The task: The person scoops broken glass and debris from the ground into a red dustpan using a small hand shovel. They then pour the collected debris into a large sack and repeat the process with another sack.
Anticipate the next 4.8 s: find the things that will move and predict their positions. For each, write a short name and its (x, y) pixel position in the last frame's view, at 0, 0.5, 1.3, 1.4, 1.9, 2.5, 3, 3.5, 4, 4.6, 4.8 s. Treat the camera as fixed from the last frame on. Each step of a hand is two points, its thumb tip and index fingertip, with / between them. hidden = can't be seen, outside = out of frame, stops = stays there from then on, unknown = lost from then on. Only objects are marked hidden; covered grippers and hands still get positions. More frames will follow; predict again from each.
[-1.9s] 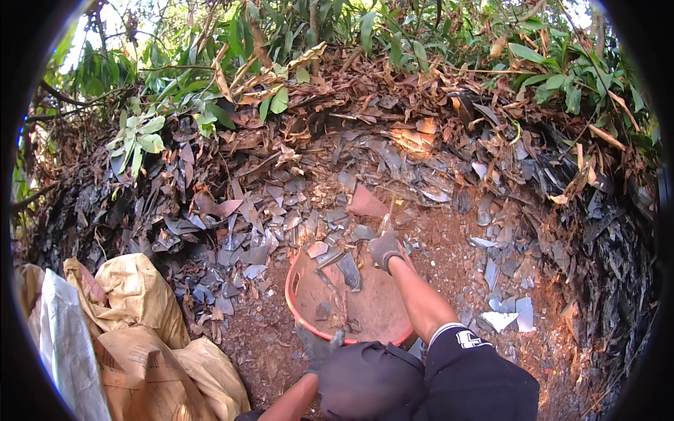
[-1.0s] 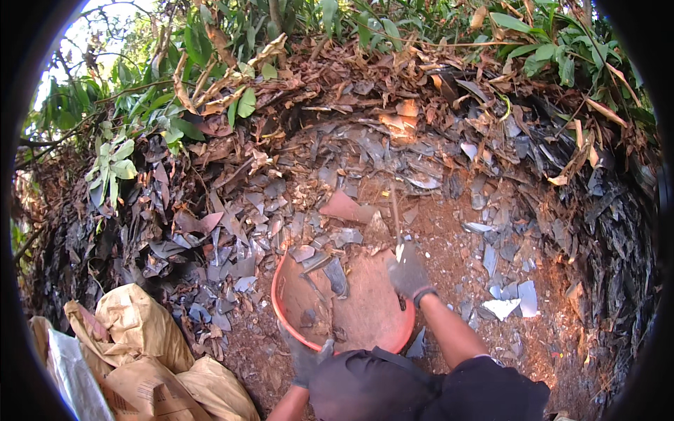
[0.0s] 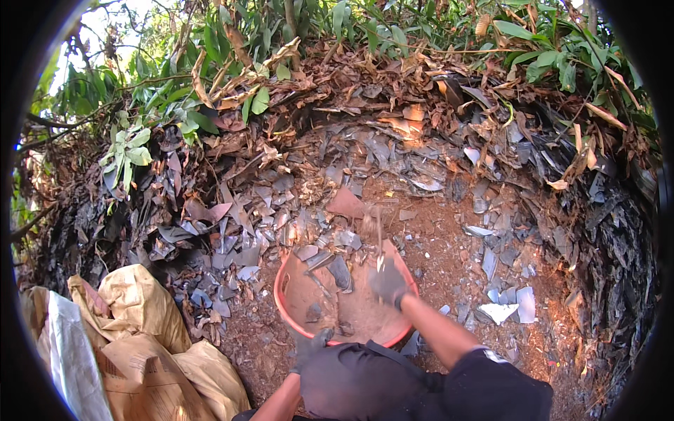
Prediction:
red plastic dustpan: (345, 295) (364, 296) (344, 293) (346, 296) (345, 291) (350, 292) (355, 291) (355, 294) (354, 290) (353, 297) (355, 300)
metal hand rake with white handle: (379, 238) (395, 240) (353, 254) (344, 221) (312, 192) (345, 193) (340, 215) (337, 174) (356, 253) (338, 208) (352, 236)
left hand: (333, 336)/(323, 327) (340, 330)/(334, 321) (314, 313)/(315, 314) (318, 316)/(320, 316) (323, 323)/(326, 320) (324, 318)/(327, 316) (328, 316)/(330, 315) (326, 316)/(326, 315) (323, 315)/(322, 315) (330, 328)/(310, 313) (341, 342)/(325, 324)
right hand: (372, 272)/(376, 270) (389, 275)/(399, 271) (349, 284)/(351, 280) (348, 258)/(353, 259) (312, 218)/(320, 209) (351, 223)/(358, 215) (345, 248)/(360, 233) (349, 207)/(357, 198) (380, 290)/(386, 280) (352, 234)/(359, 223) (372, 270)/(375, 255)

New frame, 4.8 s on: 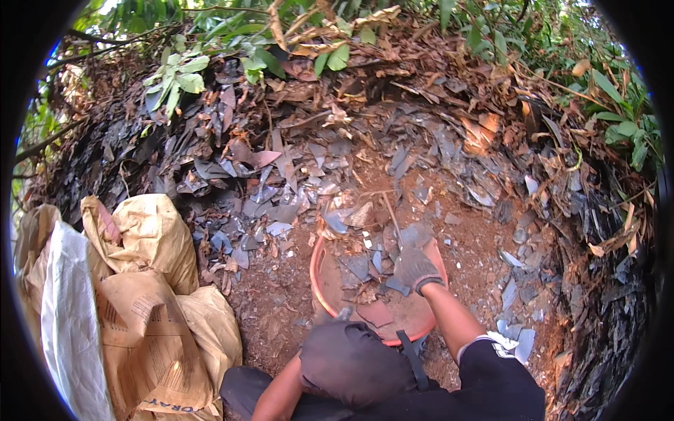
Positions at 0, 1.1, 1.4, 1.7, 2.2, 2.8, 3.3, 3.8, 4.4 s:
metal hand rake with white handle: (394, 221) (397, 270) (383, 192) (374, 255) (402, 217) (390, 113) (387, 123) (411, 160) (406, 115)
left hand: (350, 324)/(340, 301) (335, 344)/(329, 321) (338, 337)/(332, 314) (328, 344)/(322, 322) (322, 345)/(314, 324) (281, 343)/(266, 330) (283, 342)/(268, 329) (271, 353)/(253, 338) (283, 349)/(261, 332)
right hand: (403, 261)/(409, 248) (398, 315)/(402, 305) (384, 225)/(393, 219) (384, 296)/(392, 288) (419, 276)/(429, 262) (401, 142)/(405, 139) (401, 151)/(405, 146) (422, 195)/(426, 189) (407, 136)/(415, 133)

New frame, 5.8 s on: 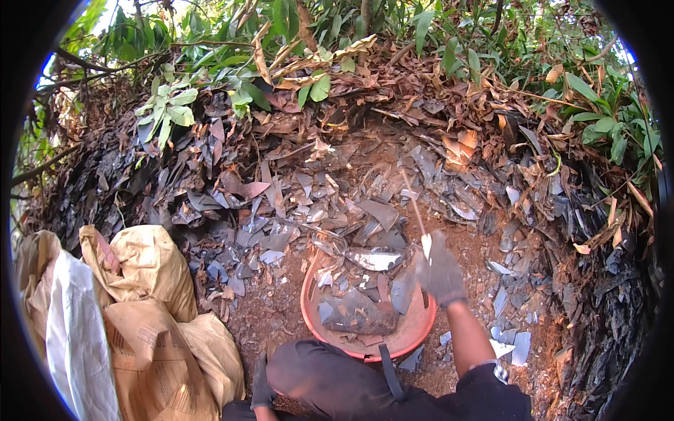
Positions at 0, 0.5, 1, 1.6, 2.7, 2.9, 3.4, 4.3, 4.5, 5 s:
metal hand rake with white handle: (417, 213) (400, 217) (408, 227) (403, 263) (401, 232) (404, 236) (382, 274) (374, 343) (377, 357) (432, 353)
left hand: (286, 382)/(263, 355) (287, 378)/(260, 352) (289, 378)/(264, 354) (290, 385)/(266, 363) outside outside outside outside outside outside
right hand: (423, 254)/(434, 242) (400, 254)/(410, 243) (406, 272)/(417, 257) (409, 309)/(423, 290) (392, 254)/(406, 250) (399, 264)/(411, 258) (381, 321)/(392, 317) (364, 392)/(380, 384) (362, 402)/(377, 399) (401, 380)/(409, 383)

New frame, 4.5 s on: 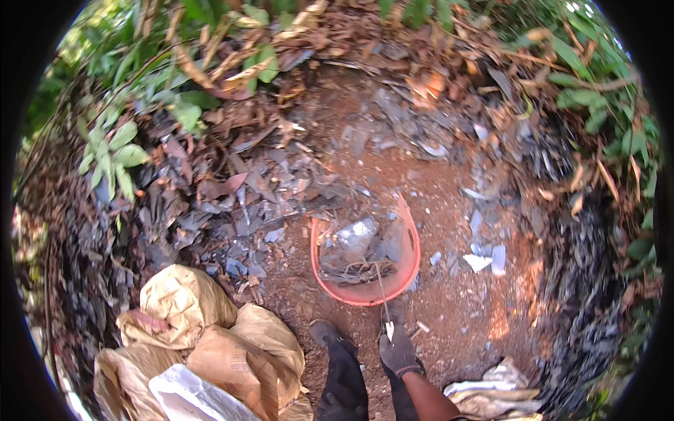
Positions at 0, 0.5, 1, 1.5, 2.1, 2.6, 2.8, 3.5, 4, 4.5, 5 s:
metal hand rake with white handle: (383, 297) (423, 278) (429, 285) stops
small hammer: (418, 330) (418, 330) (414, 339) (443, 348) (388, 169) (382, 101) (358, 127) (358, 127) (358, 127) (358, 127) (353, 134)
left hand: (360, 404)/(331, 397) (350, 409)/(321, 400) (335, 387)/(305, 381) (345, 386)/(317, 382) (368, 377)/(341, 379) (381, 371)/(355, 377) (390, 391)/(365, 398) (393, 410)/(370, 413) (384, 384)/(358, 389) (383, 365)/(356, 372) (385, 356)/(359, 364)
right hand: (386, 335)/(394, 329) (405, 308)/(411, 307) (400, 342)/(402, 346) (438, 356)/(435, 360) (405, 182)/(411, 188) (388, 125)/(390, 128) (426, 186)/(430, 183) (466, 329)/(467, 330) (434, 254)/(439, 253) (388, 156)/(397, 152) (369, 150)/(374, 147)

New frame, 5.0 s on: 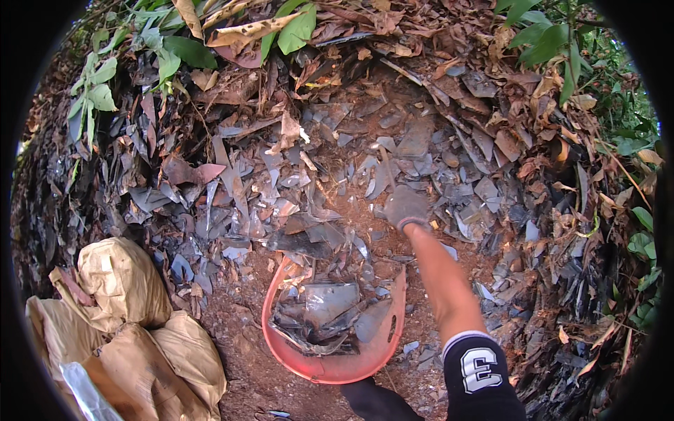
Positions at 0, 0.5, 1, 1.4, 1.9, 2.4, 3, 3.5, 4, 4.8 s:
metal hand rake with white handle: (390, 379) (390, 379) (390, 379) (390, 379) (390, 379) (390, 379) (390, 379) (390, 379) (390, 379) (390, 364)
small hammer: (388, 168) (390, 256) (396, 242) (383, 182) (460, 279) (434, 410) (397, 196) (445, 288) (448, 361) (448, 361)
right hand: (398, 199)/(406, 196) (405, 272)/(406, 271) (401, 255)/(406, 260) (395, 199)/(403, 207) (459, 293)/(461, 295) (434, 389)/(429, 400) (396, 221)/(397, 230) (437, 305)/(431, 311) (386, 381)/(392, 377) (414, 353)/(412, 342)

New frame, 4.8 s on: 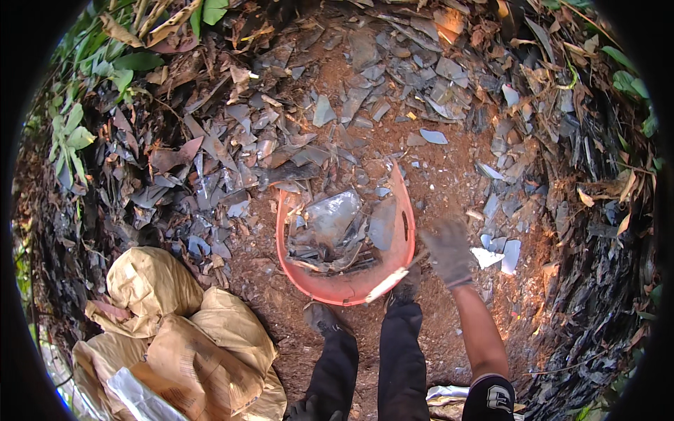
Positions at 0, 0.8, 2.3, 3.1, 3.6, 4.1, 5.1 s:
metal hand rake with white handle: (413, 263) (394, 228) (360, 96) (350, 97) (359, 155) (345, 158) (330, 123)
left hand: (341, 415)/(312, 395) (359, 411)/(330, 398) (365, 403)/(335, 393) (364, 405)/(332, 393) (363, 402)/(334, 391) (363, 403)/(331, 394) (362, 407)/(336, 397)
right hand: (435, 246)/(428, 234) (379, 261)/(390, 250) (356, 131)/(369, 132) (351, 140)/(362, 132) (370, 189)/(383, 188) (353, 204)/(360, 204) (341, 160)/(350, 156)

